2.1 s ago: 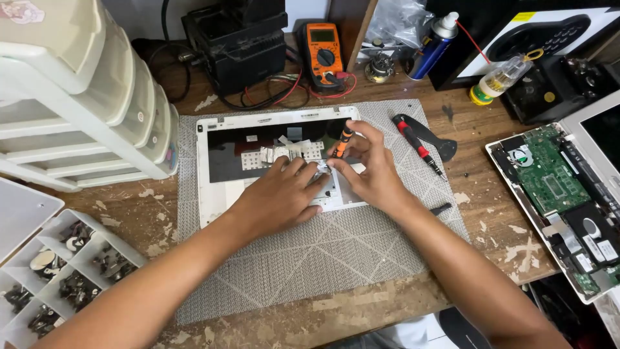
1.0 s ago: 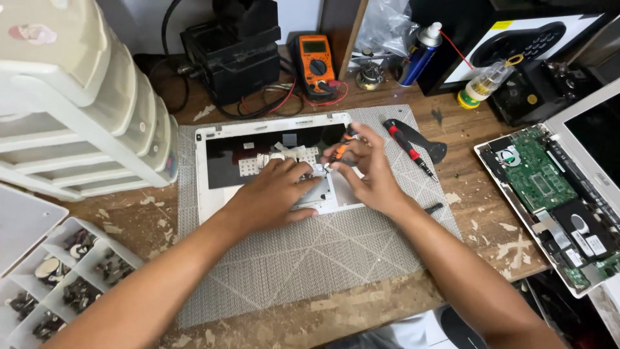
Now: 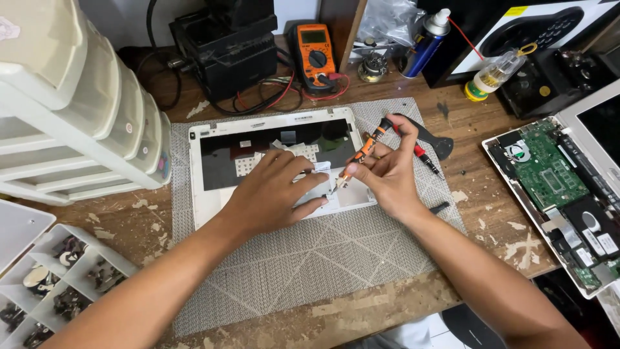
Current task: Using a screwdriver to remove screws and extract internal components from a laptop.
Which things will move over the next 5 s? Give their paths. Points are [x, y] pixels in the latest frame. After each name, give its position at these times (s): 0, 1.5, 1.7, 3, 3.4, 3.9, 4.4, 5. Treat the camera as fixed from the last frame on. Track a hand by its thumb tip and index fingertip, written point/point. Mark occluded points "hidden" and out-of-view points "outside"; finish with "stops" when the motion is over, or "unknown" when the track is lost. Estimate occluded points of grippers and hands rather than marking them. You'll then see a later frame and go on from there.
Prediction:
left hand: [321, 202]/[322, 179] [323, 196]/[328, 200] [319, 194]/[328, 200] [319, 188]/[323, 185] [313, 190]/[317, 180] [312, 191]/[312, 179] stops
right hand: [349, 167]/[389, 117] [336, 175]/[374, 134] [334, 173]/[371, 132] [354, 159]/[388, 124] [353, 161]/[392, 124] [348, 167]/[394, 124] [352, 174]/[397, 136] [349, 168]/[395, 127]

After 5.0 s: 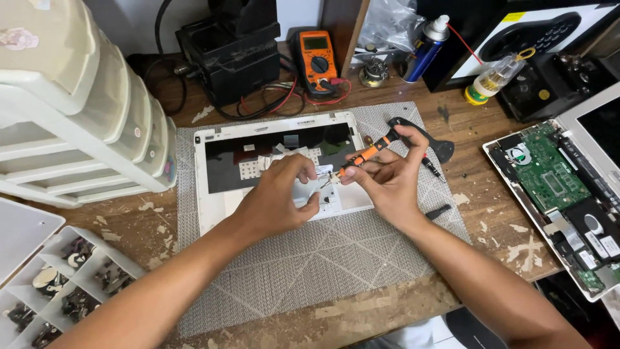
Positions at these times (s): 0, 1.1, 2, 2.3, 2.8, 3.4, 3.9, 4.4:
orange and black precision screwdriver: [366, 154] [345, 153] [262, 163] [261, 163] [249, 175] [254, 167] [251, 168] [248, 174]
left hand: [314, 197]/[314, 180] [260, 175]/[262, 172] [236, 199]/[241, 192] [237, 203]/[242, 191] [239, 203]/[243, 190] stops
right hand: [351, 171]/[396, 130] [333, 167]/[375, 121] [267, 174]/[270, 136] [266, 176]/[266, 141] [254, 185]/[244, 160] [253, 187]/[256, 152] [259, 185]/[254, 151] [249, 190]/[246, 156]

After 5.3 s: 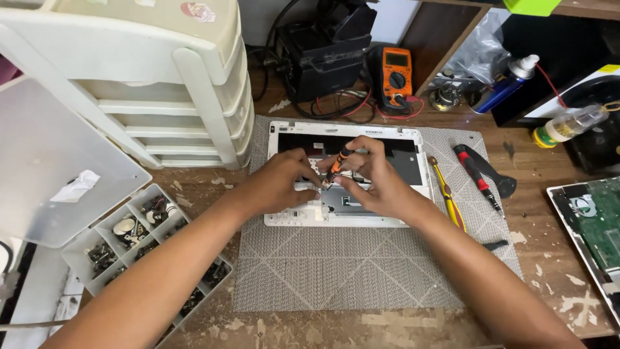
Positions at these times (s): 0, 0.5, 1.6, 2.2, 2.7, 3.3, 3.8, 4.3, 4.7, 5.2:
orange and black precision screwdriver: [337, 164] [333, 169] [336, 169] [340, 167] [332, 171] [333, 174] [331, 174] [344, 164] [357, 160] [377, 146]
left hand: [309, 193]/[317, 187] [312, 193]/[318, 188] [311, 194]/[318, 188] [311, 193]/[318, 187] [311, 196]/[316, 187] [312, 196]/[317, 188] [316, 201]/[317, 189] [317, 203]/[323, 190] [317, 201]/[325, 189] [340, 195]/[337, 173]
right hand: [337, 180]/[345, 148] [331, 181]/[341, 152] [328, 178]/[348, 153] [334, 179]/[354, 152] [334, 184]/[339, 156] [334, 186]/[345, 157] [326, 184]/[337, 157] [347, 177]/[368, 148] [346, 177]/[386, 139] [364, 159]/[414, 124]

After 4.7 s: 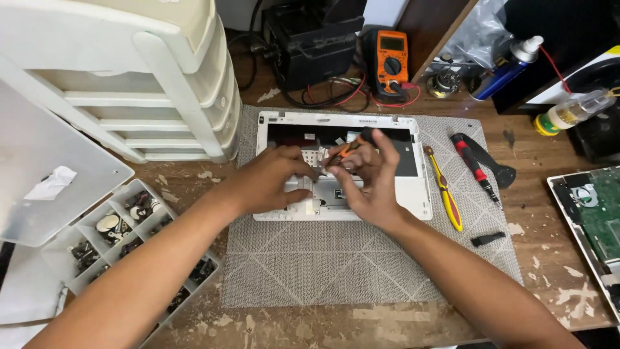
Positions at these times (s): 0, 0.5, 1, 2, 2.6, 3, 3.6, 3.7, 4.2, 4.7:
orange and black precision screwdriver: [346, 151] [368, 136] [339, 156] [328, 159] [326, 158] [323, 161] [319, 161] [321, 162] [314, 170] [334, 157]
left hand: [305, 194]/[314, 181] [328, 188]/[326, 165] [304, 178]/[305, 175] [302, 193]/[307, 180] [302, 194]/[308, 179] [303, 195]/[307, 179] [301, 195]/[306, 179] [304, 193]/[307, 178] [307, 195]/[304, 181] [313, 196]/[307, 181]
right hand: [336, 169]/[376, 128] [354, 150]/[405, 112] [331, 172]/[361, 129] [326, 174]/[343, 140] [320, 172]/[339, 139] [316, 173]/[333, 140] [319, 177]/[328, 142] [320, 178]/[326, 143] [313, 182]/[316, 150] [329, 173]/[355, 132]

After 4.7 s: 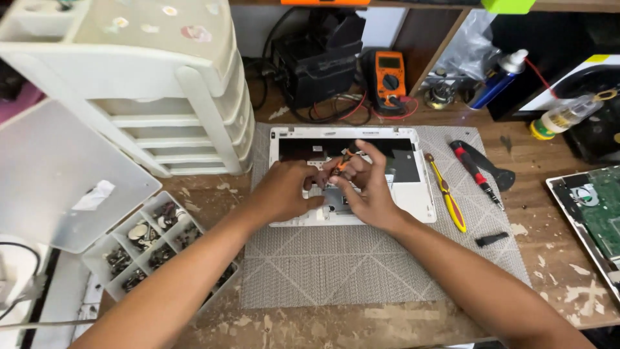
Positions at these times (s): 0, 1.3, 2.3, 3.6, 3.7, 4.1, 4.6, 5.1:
orange and black precision screwdriver: [342, 165] [336, 183] [327, 188] [336, 171] [335, 170] [333, 170] [333, 168] [339, 165]
left hand: [324, 201]/[318, 188] [312, 196]/[319, 195] [316, 203]/[320, 192] [320, 201]/[318, 187] stops
right hand: [337, 180]/[360, 142] [330, 194]/[341, 163] [322, 198]/[325, 165] [333, 184]/[344, 151] [331, 183]/[341, 149] [332, 183]/[340, 149] [328, 182]/[335, 146] [340, 179]/[350, 145]

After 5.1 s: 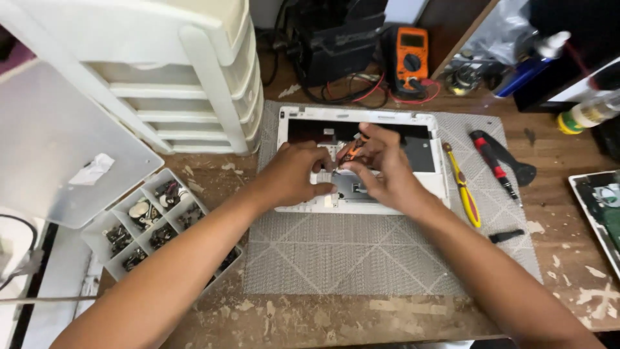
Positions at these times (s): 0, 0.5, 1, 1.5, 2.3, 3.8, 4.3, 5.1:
orange and black precision screwdriver: [353, 150] [402, 154] [435, 149] [425, 156] [433, 177] [431, 164] [432, 162] [438, 164]
left hand: [331, 191]/[327, 173] [334, 191]/[336, 184] [351, 183]/[353, 175] [384, 186]/[405, 162] [391, 192]/[395, 191] [388, 174]/[389, 171] [383, 172]/[395, 169] [382, 173]/[392, 165]
right hand: [353, 165]/[366, 129] [392, 166]/[440, 115] [421, 164]/[465, 115] [412, 170]/[451, 132] [408, 173]/[437, 156] [435, 155]/[430, 158] stops

